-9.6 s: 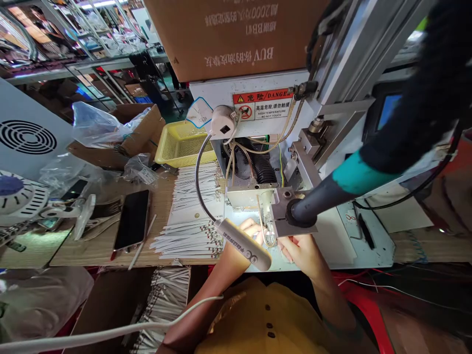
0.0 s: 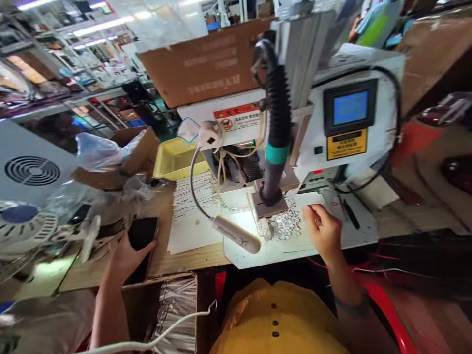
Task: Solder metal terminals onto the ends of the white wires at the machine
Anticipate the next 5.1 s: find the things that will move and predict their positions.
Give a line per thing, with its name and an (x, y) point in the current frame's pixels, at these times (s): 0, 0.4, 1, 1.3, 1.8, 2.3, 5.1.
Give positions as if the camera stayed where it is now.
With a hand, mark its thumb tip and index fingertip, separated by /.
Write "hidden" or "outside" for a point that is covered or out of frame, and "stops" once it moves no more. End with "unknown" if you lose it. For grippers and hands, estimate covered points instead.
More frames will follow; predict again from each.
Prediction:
left hand: (154, 237)/(135, 226) (156, 238)/(134, 226) (212, 212)/(203, 186) (209, 211)/(205, 197) (213, 222)/(206, 202) (204, 224)/(204, 221) unknown
right hand: (305, 208)/(304, 214) (292, 213)/(290, 215) (307, 211)/(308, 210) (302, 212)/(304, 210) (303, 214)/(305, 211) (306, 213)/(303, 208) (272, 229)/(274, 238)

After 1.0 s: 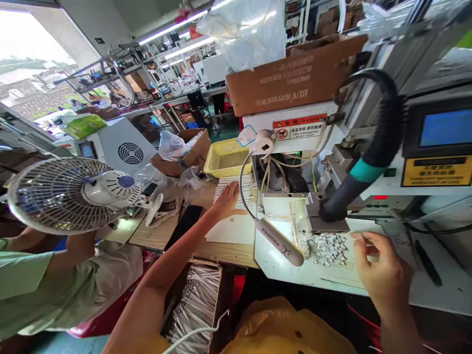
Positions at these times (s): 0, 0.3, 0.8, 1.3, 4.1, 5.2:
left hand: (247, 212)/(243, 186) (244, 210)/(242, 196) (247, 221)/(244, 201) (241, 220)/(241, 218) unknown
right hand: (361, 238)/(360, 236) (353, 238)/(355, 235) (353, 239)/(357, 237) (358, 239)/(354, 232) (312, 245)/(313, 256) (354, 247)/(354, 244)

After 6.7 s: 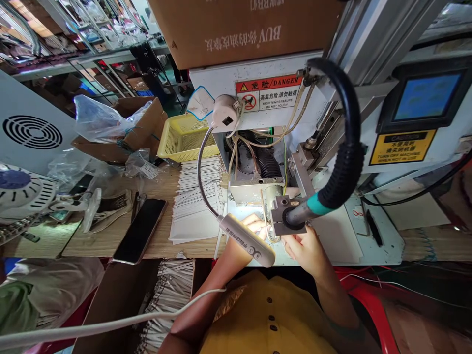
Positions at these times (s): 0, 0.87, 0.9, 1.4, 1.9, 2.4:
short white wire: hidden (219, 230) (219, 230) (220, 216) (171, 185) hidden
left hand: (265, 230)/(272, 238) (217, 238)/(217, 231) (217, 238)/(218, 231) (220, 222)/(222, 225) (170, 202)/(174, 205) (234, 253)/(240, 247)
right hand: (278, 229)/(286, 239) (274, 274)/(278, 291) (273, 275)/(277, 292) (270, 281)/(274, 295) (287, 275)/(291, 293) (270, 270)/(276, 288)

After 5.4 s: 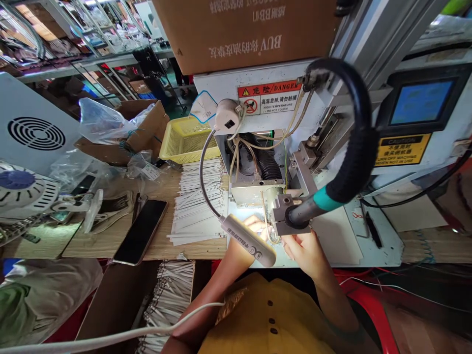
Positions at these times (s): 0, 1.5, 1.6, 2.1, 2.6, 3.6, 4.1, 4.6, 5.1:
short white wire: hidden hidden (198, 228) (249, 265) (236, 273) hidden hidden hidden hidden
left hand: (267, 227)/(270, 241) (200, 215)/(204, 213) (209, 228)/(214, 228) (257, 261)/(256, 265) (233, 247)/(237, 253) (204, 215)/(210, 211) (262, 230)/(270, 239) (267, 226)/(268, 243) unknown
right hand: (278, 228)/(287, 240) (310, 232)/(309, 227) (305, 240)/(302, 232) (259, 276)/(262, 292) unknown

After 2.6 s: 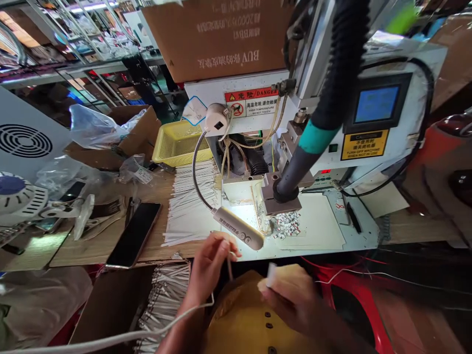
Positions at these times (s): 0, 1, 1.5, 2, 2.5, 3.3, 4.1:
left hand: (225, 239)/(229, 246) (197, 214)/(203, 210) (253, 224)/(261, 233) (258, 219)/(259, 236) unknown

